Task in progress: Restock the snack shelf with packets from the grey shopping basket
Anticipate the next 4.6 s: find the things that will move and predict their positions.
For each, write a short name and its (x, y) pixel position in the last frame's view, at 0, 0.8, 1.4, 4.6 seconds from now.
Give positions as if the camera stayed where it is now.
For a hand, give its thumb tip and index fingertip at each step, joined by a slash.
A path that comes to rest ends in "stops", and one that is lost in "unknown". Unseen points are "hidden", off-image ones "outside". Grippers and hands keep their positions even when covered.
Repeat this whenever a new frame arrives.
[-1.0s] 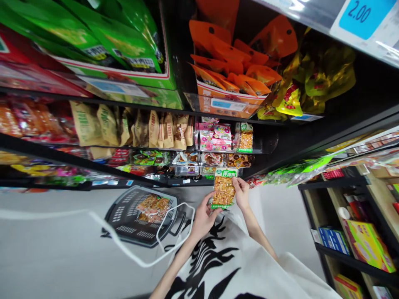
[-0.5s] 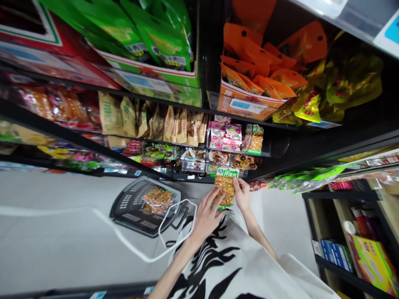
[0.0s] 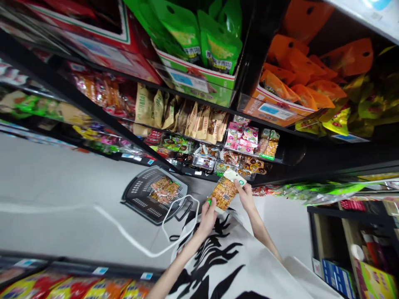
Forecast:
green-edged orange snack packet: (225, 191) (229, 192) (238, 203) hidden
left hand: (216, 198)/(220, 199) (214, 199)/(225, 196) (229, 201)/(230, 195) unknown
right hand: (235, 181)/(234, 187) (240, 178)/(240, 187) (246, 207)/(234, 190) (168, 186)/(166, 186)

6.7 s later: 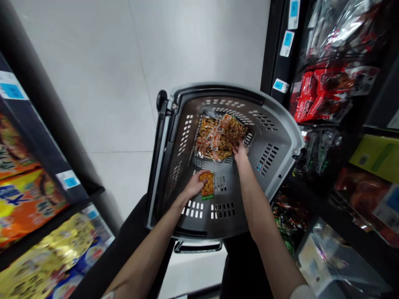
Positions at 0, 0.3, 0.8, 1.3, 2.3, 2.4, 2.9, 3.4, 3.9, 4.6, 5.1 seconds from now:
green-edged orange snack packet: (207, 184) (207, 184) (207, 192) (207, 188) (219, 174) (218, 177) (212, 172) (203, 175) (203, 198) hidden hidden
green-edged orange snack packet: (232, 130) (231, 127) (233, 131) (233, 127) (237, 166) (238, 169) (231, 169) (231, 164) (243, 213) hidden hidden
left hand: (210, 180)/(210, 172) (209, 181)/(211, 174) (207, 187)/(211, 181) (207, 185)/(211, 177) (215, 184)/(217, 171) (221, 190)/(221, 173) (215, 175)/(215, 171) (196, 176)/(196, 172) (198, 199)/(197, 193) unknown
right hand: (239, 140)/(240, 140) (238, 136)/(240, 136) (223, 157)/(227, 158) (236, 136)/(237, 138) (232, 181)/(233, 177) (232, 183)/(233, 179) (223, 185)/(226, 180) (229, 173)/(231, 173) (242, 231)/(244, 229) unknown

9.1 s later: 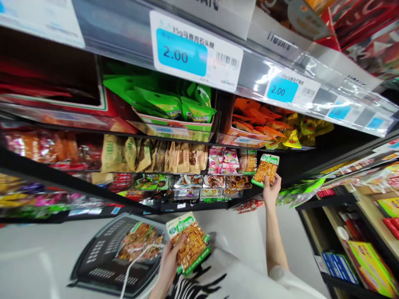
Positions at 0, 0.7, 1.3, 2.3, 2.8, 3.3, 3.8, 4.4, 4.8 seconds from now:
green-edged orange snack packet: (189, 243) (194, 238) hidden (180, 235) (180, 236) (181, 236) (180, 236) (181, 236) (184, 237)
green-edged orange snack packet: (266, 171) (250, 161) (250, 161) (250, 161) (250, 161) (250, 161) (250, 161) hidden hidden
green-edged orange snack packet: hidden hidden (183, 228) (216, 197) (217, 199) (194, 212) (212, 190) (259, 162) (252, 161)
left hand: (189, 237)/(183, 231) (192, 235)/(188, 229) (168, 226)/(178, 220) (171, 230)/(176, 228) unknown
right hand: (266, 176)/(271, 172) (254, 166)/(259, 160) (194, 221)/(200, 221) (210, 207)/(213, 204) (207, 209)/(210, 208) (199, 209)/(200, 198) (221, 193)/(226, 187) (266, 162)/(269, 160) (251, 168)/(255, 163)

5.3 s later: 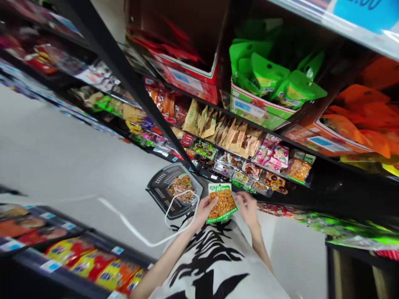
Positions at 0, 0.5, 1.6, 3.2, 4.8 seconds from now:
green-edged orange snack packet: (221, 203) (214, 205) (203, 207) (211, 206) (218, 203)
green-edged orange snack packet: hidden (227, 198) (216, 208) (260, 189) (303, 168)
left hand: (219, 197)/(220, 198) (215, 197)/(216, 196) (204, 190)/(206, 196) (214, 202)/(214, 194) (220, 201)/(219, 186)
right hand: (238, 196)/(237, 198) (232, 192)/(235, 184) (221, 203)/(220, 195) (259, 189)/(257, 176) (224, 197)/(221, 202)

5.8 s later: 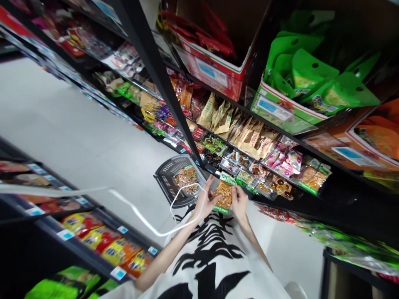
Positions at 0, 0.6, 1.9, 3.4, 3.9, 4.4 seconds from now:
green-edged orange snack packet: (224, 194) (226, 192) (222, 193) (326, 184) (314, 181) (291, 172)
left hand: (221, 195)/(215, 178) (220, 195)/(218, 184) (220, 202)/(224, 189) (236, 216)/(241, 206) (234, 218)/(240, 208) (206, 212)/(211, 204)
right hand: (233, 188)/(231, 193) (235, 187)/(233, 193) (224, 197)/(224, 188) (338, 187)/(349, 183) (318, 181)/(323, 180) (288, 183)/(290, 174)

